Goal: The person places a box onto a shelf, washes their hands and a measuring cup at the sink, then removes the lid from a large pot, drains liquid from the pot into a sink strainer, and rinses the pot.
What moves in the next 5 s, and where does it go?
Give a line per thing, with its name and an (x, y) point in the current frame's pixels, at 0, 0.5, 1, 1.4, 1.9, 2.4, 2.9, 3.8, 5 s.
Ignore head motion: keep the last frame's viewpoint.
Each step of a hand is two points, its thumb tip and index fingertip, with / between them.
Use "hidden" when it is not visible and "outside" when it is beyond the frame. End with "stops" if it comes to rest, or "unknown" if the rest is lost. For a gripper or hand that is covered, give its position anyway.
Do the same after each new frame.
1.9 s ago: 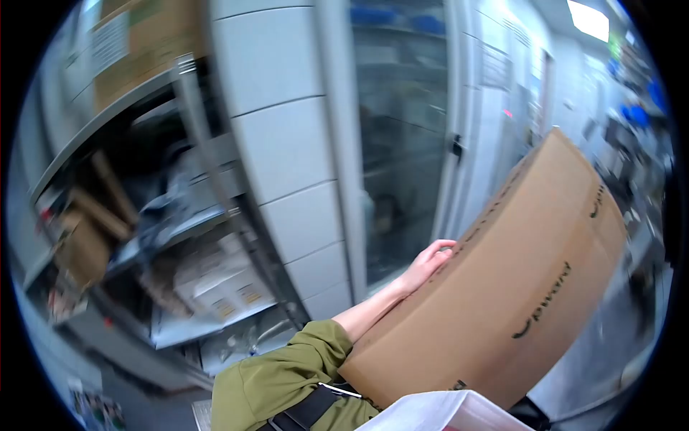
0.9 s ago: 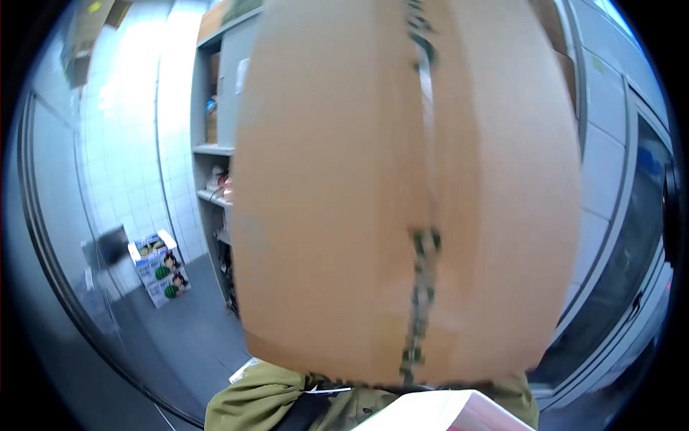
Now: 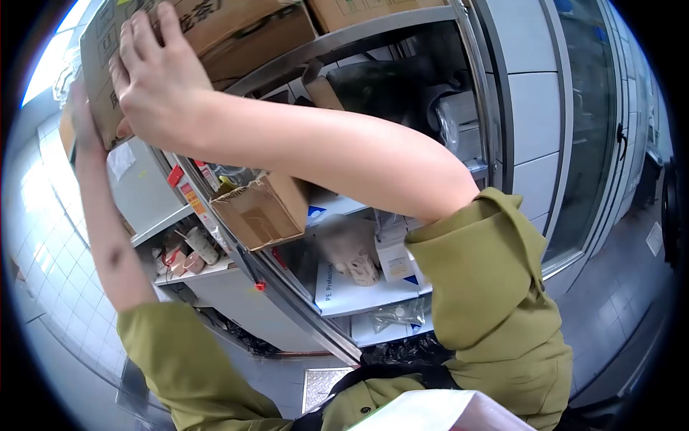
large cardboard box: (194, 48) (195, 131) hidden hidden hidden hidden hidden hidden hidden
left hand: (83, 76)/(107, 69) (140, 79)/(132, 78) unknown
right hand: (130, 115)/(123, 49) (180, 109)/(166, 80) unknown

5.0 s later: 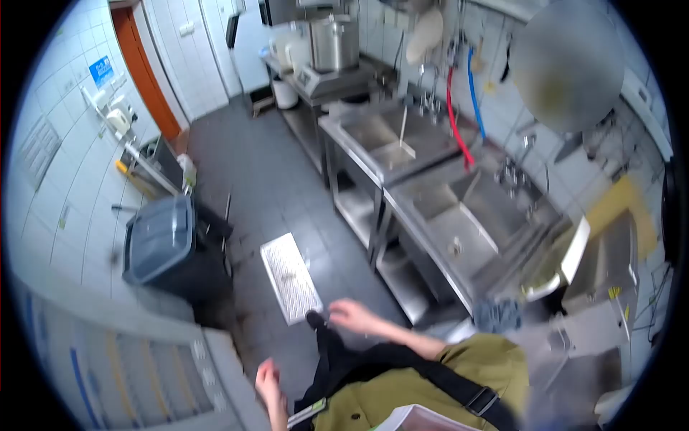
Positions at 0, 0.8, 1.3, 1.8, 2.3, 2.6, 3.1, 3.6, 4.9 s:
left hand: (272, 364)/(273, 361) (301, 124)/(304, 125) (321, 102)/(323, 103) (376, 86)/(379, 90) (411, 107)/(413, 109) (415, 104)/(419, 108) (411, 106)/(413, 108) (419, 106)/(424, 111) (373, 160)/(377, 160)
right hand: (332, 318)/(331, 309) (383, 119)/(389, 120) (436, 102)/(444, 99) (411, 96)/(408, 97) (415, 108)/(413, 106) (420, 121)/(421, 116) (416, 111)/(414, 108) (430, 100)/(436, 105) (498, 175)/(501, 183)

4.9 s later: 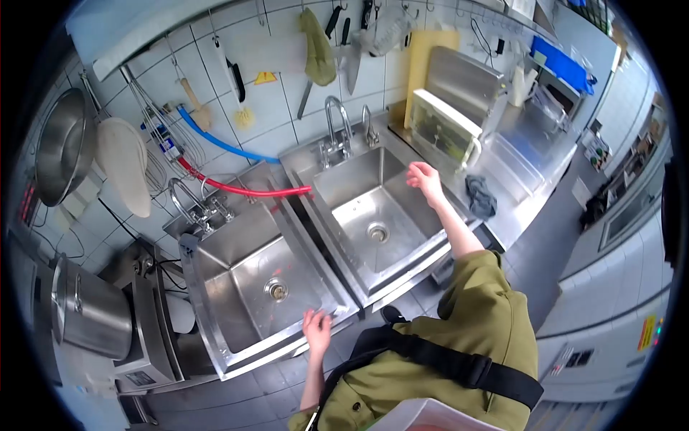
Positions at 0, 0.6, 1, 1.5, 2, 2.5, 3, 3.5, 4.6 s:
clear plastic measuring cup: (385, 34) (386, 31) (402, 96) (365, 178) (374, 182) (373, 182) (374, 190) (412, 199) (366, 231)
left hand: (327, 317)/(322, 312) (357, 228)/(357, 226) (358, 168)/(358, 169) (362, 181)/(357, 184) (368, 184)/(365, 187) (369, 185)/(354, 184) (366, 188)/(361, 189) (398, 221)/(398, 218) (342, 344)/(335, 346)
right hand: (411, 166)/(409, 165) (380, 30)/(402, 40) (408, 102)/(414, 90) (380, 147)/(383, 145) (370, 161)/(374, 156) (378, 166)/(378, 163) (380, 164)/(382, 170) (393, 184)/(404, 191) (370, 217)/(373, 223)

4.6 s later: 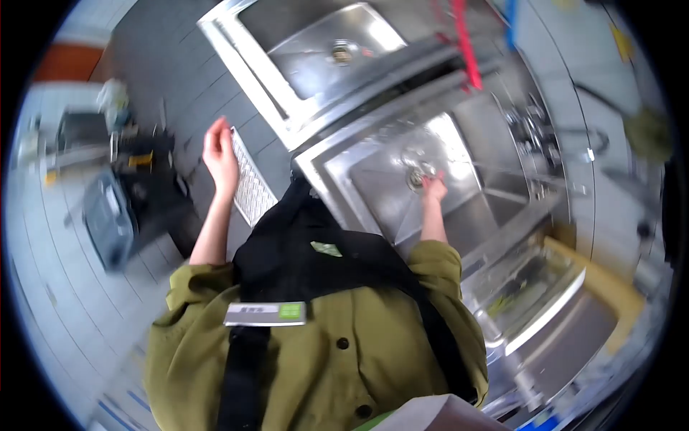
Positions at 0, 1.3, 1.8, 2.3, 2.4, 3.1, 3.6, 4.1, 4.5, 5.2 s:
clear plastic measuring cup: (422, 164) (355, 298) (411, 210) (435, 182) (449, 183) (455, 183) (447, 216) (468, 171) (455, 168) (439, 162)
left hand: (231, 134)/(229, 126) (200, 243)/(202, 241) (326, 157)/(331, 149) (432, 157)/(430, 146) (444, 165)/(443, 153) (466, 163)/(463, 155) (430, 177)/(431, 191) (454, 168)/(457, 153) (444, 163)/(446, 151) (427, 154)/(425, 144)
right hand: (439, 171)/(432, 174) (356, 260)/(364, 264) (425, 225)/(424, 221) (458, 199)/(457, 195) (464, 179)/(458, 178) (486, 194)/(474, 187) (473, 205)/(459, 210) (531, 190)/(549, 195) (522, 191)/(543, 189) (526, 189)/(539, 188)

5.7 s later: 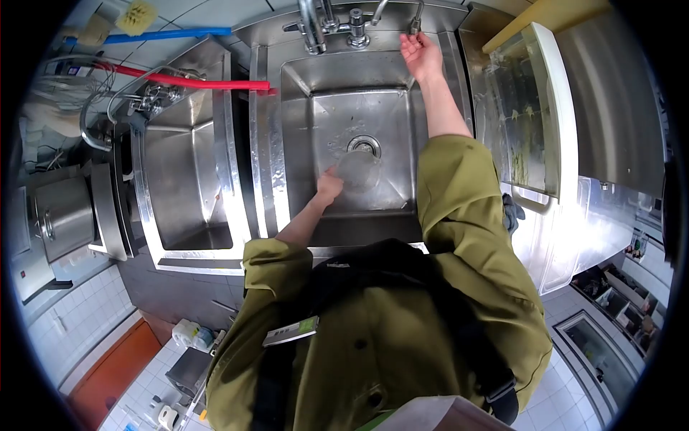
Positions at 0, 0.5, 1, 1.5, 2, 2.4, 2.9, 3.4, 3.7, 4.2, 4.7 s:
clear plastic measuring cup: (357, 172) (363, 194) stops
small dark grey cloth: hidden hidden (136, 122) (136, 122) (136, 122) (136, 122) (177, 136) (194, 96) (187, 96) (187, 99) (189, 68)
left hand: (340, 179)/(335, 167) (350, 196)/(338, 178) (167, 240)/(169, 234) (128, 254)/(130, 251) unknown
right hand: (421, 34)/(415, 35) (373, 89)/(365, 90) (179, 102)/(182, 105) (183, 85)/(181, 94) (192, 84)/(200, 86) (132, 133)/(135, 132) (175, 119)/(175, 123) (199, 86)/(191, 87) (188, 90)/(181, 93) (181, 91)/(187, 92) (175, 49)/(185, 51)

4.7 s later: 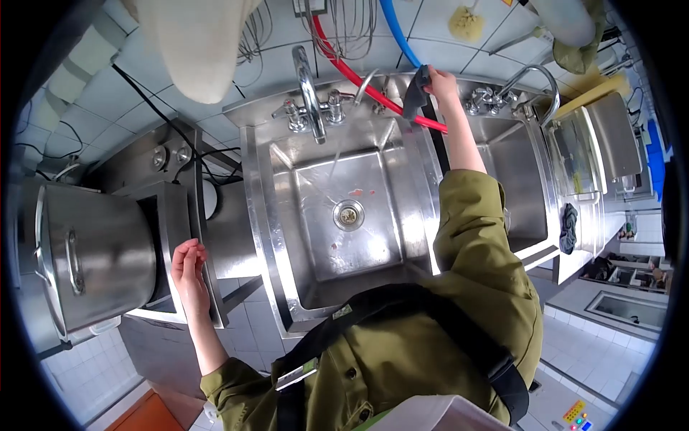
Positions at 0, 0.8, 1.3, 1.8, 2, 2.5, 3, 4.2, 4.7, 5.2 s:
stainless steel colander bowl: hidden hidden hidden (312, 227) (338, 215) (338, 198) (331, 228) hidden (120, 427) hidden
stainless steel pot lid: (45, 261) (45, 261) (45, 261) (45, 261) (45, 261) (45, 261) (45, 261) (53, 271) hidden (139, 390)
right hand: (425, 69)/(423, 75) (331, 177)/(325, 185) (374, 191)/(369, 190) (419, 257)/(395, 259) (391, 245)/(395, 250) (363, 235)/(365, 234) (331, 234)/(331, 229) unknown

